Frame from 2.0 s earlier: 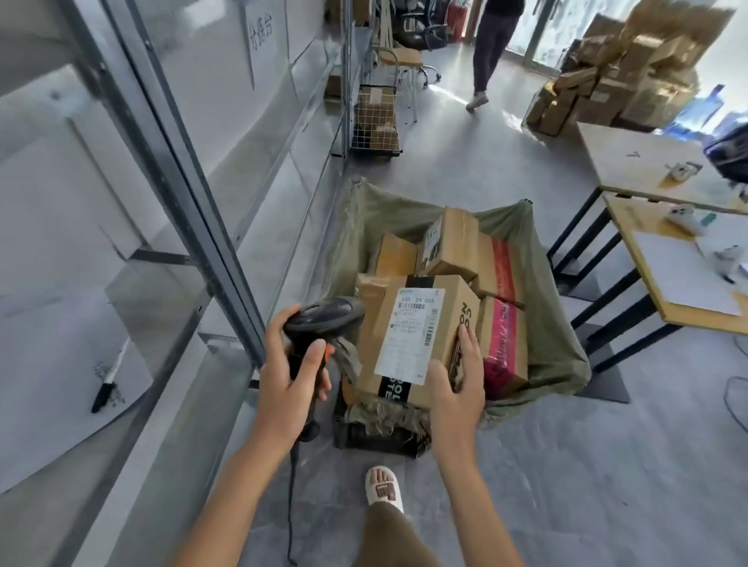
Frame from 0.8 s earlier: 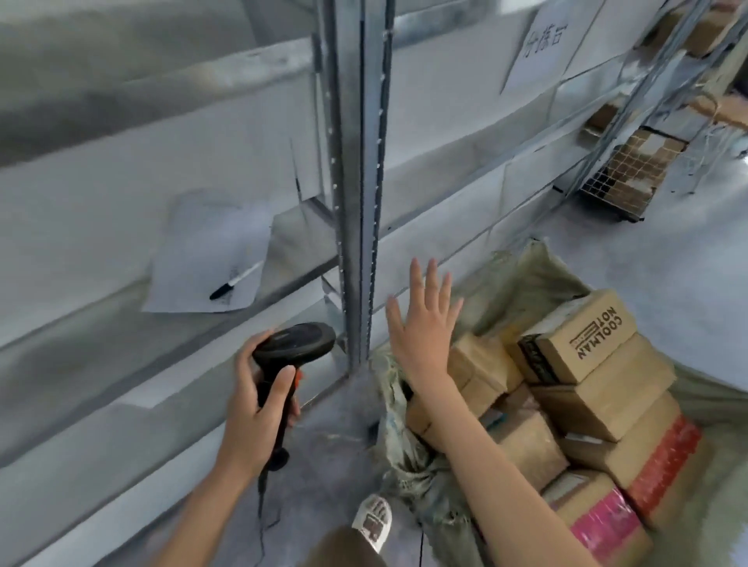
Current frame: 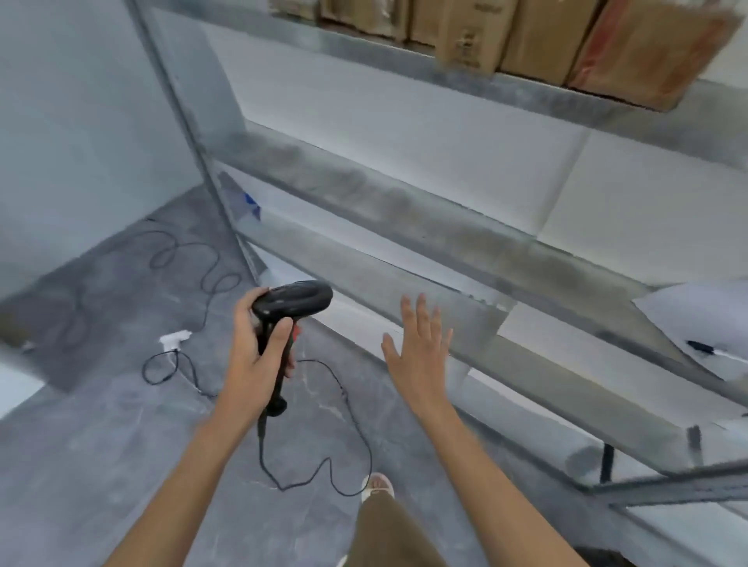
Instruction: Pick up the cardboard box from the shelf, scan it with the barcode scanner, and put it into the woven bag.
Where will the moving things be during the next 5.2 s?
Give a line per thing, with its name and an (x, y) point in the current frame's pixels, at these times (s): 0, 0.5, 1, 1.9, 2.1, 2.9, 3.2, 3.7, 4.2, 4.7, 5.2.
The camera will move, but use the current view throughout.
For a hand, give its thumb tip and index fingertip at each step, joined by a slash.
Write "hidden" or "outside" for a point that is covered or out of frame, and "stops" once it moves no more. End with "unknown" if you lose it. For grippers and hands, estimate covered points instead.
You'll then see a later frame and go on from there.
black barcode scanner: (283, 325) (209, 211) (203, 92) outside outside outside outside (151, 10) (157, 91) (176, 101) (177, 103)
cardboard box with blue-and-white tape: (292, 7) (292, 7) (292, 7) (292, 7) outside outside outside outside (229, 111) (258, 137) (259, 142)
left hand: (284, 317)/(273, 290) (212, 204)/(192, 181) (202, 81)/(184, 62) outside outside outside outside outside (152, 80)/(153, 74) (175, 99)/(177, 84) (176, 104)/(176, 86)
right hand: (388, 330)/(409, 292) (299, 243)/(310, 208) (275, 149)/(283, 113) outside outside outside outside outside (212, 110)/(232, 83) (239, 137)/(262, 114) (243, 143)/(266, 122)

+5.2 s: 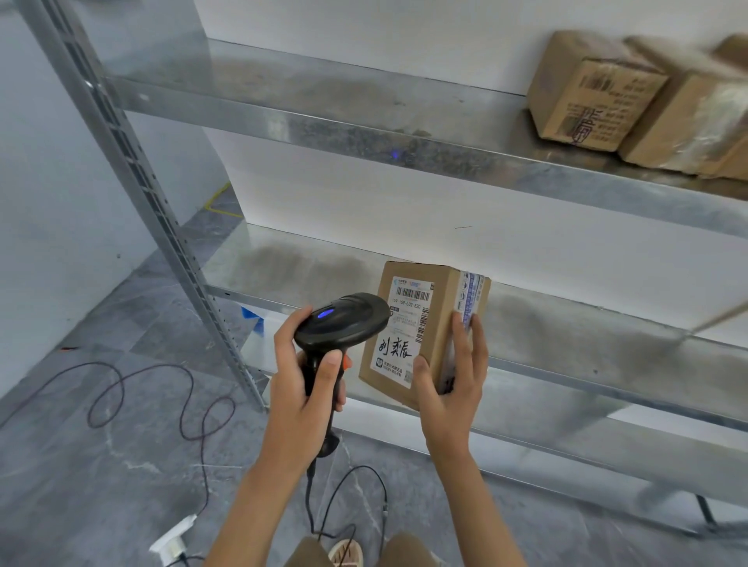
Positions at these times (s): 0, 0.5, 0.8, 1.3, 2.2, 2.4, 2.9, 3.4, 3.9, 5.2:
black barcode scanner: (334, 345) (370, 357) (526, 387) outside outside outside outside outside outside outside
cardboard box with blue-and-white tape: (424, 334) (463, 357) (597, 416) outside outside outside outside outside outside outside
left hand: (336, 349)/(319, 308) (373, 359)/(356, 317) (532, 396)/(520, 347) outside outside outside outside outside outside outside
right hand: (423, 357)/(458, 314) (466, 380)/(504, 340) (605, 444)/(654, 408) outside unknown

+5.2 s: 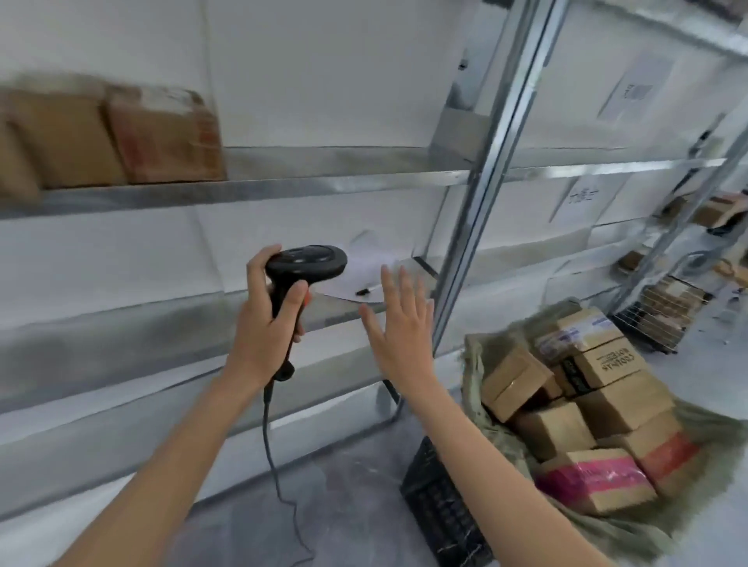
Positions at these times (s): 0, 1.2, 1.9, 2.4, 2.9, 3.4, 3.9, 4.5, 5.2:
black barcode scanner: (298, 286) outside outside outside outside outside outside outside outside
left hand: (301, 282)/(286, 251) outside outside outside outside outside outside outside outside
right hand: (362, 303)/(386, 266) outside outside outside outside outside outside outside outside

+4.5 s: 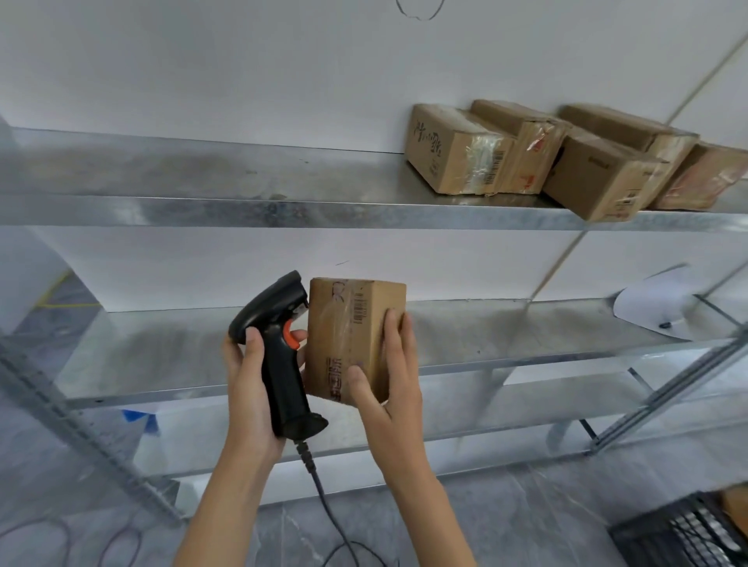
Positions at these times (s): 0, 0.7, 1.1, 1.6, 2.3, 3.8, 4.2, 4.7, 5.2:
black barcode scanner: (277, 345) (285, 349) (294, 341) (314, 351) (325, 358) outside outside outside outside
small cardboard box with printed barcode: (354, 339) (357, 333) (382, 326) (418, 329) (438, 342) outside outside outside outside
left hand: (253, 330)/(261, 313) (272, 333)/(260, 311) (286, 334)/(272, 303) (315, 351)/(302, 309) (330, 360)/(316, 317) outside outside outside outside
right hand: (351, 367)/(390, 308) (347, 369)/(385, 309) (348, 361)/(415, 309) (380, 360)/(449, 320) (401, 372)/(469, 334) outside outside outside outside

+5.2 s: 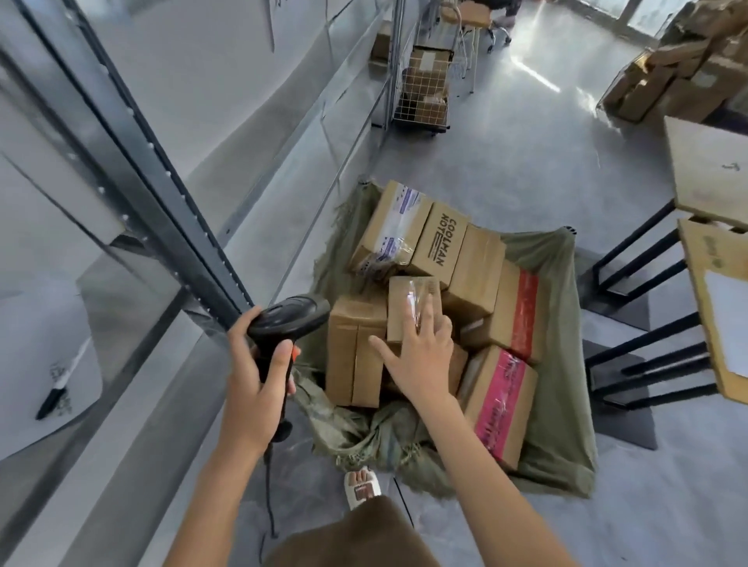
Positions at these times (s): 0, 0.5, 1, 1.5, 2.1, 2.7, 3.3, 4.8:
black barcode scanner: (283, 339) (270, 344) outside hidden hidden hidden hidden hidden
small cardboard box with printed barcode: (414, 309) (396, 306) (396, 306) hidden hidden hidden hidden hidden
left hand: (285, 341)/(271, 311) (274, 345)/(252, 319) outside unknown
right hand: (372, 336)/(412, 296) (351, 330)/(377, 293) outside/(108, 550) unknown

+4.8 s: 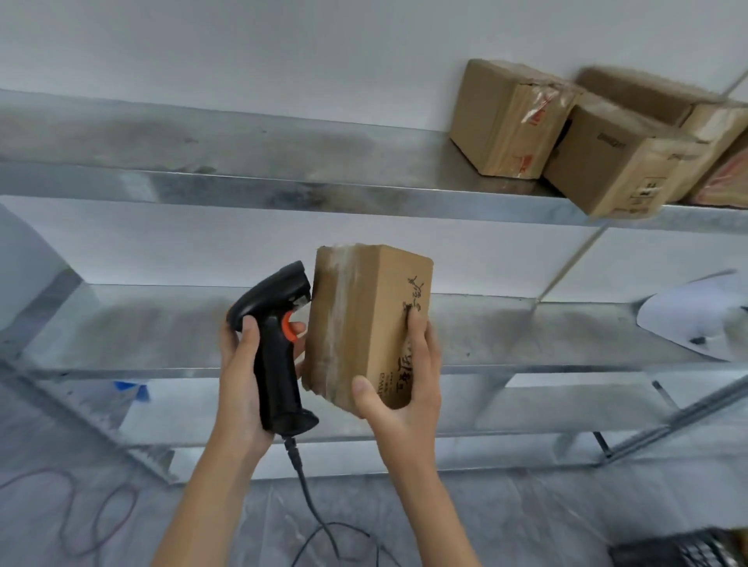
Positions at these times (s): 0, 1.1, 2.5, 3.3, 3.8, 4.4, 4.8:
black barcode scanner: (275, 333) (292, 324) (319, 354) (335, 299) (359, 296) (517, 359) outside
cardboard box with clear tape and handwriting: (368, 327) (367, 326) (420, 353) (410, 313) (423, 316) (562, 403) outside
left hand: (254, 315)/(265, 299) (278, 308)/(280, 287) (324, 363)/(306, 314) (322, 323)/(333, 260) (346, 315)/(355, 252) (513, 384)/(518, 332) outside
right hand: (359, 383)/(411, 306) (351, 354)/(399, 294) (401, 378)/(454, 332) (413, 332)/(432, 276) (427, 331)/(444, 279) (577, 426)/(600, 376) outside

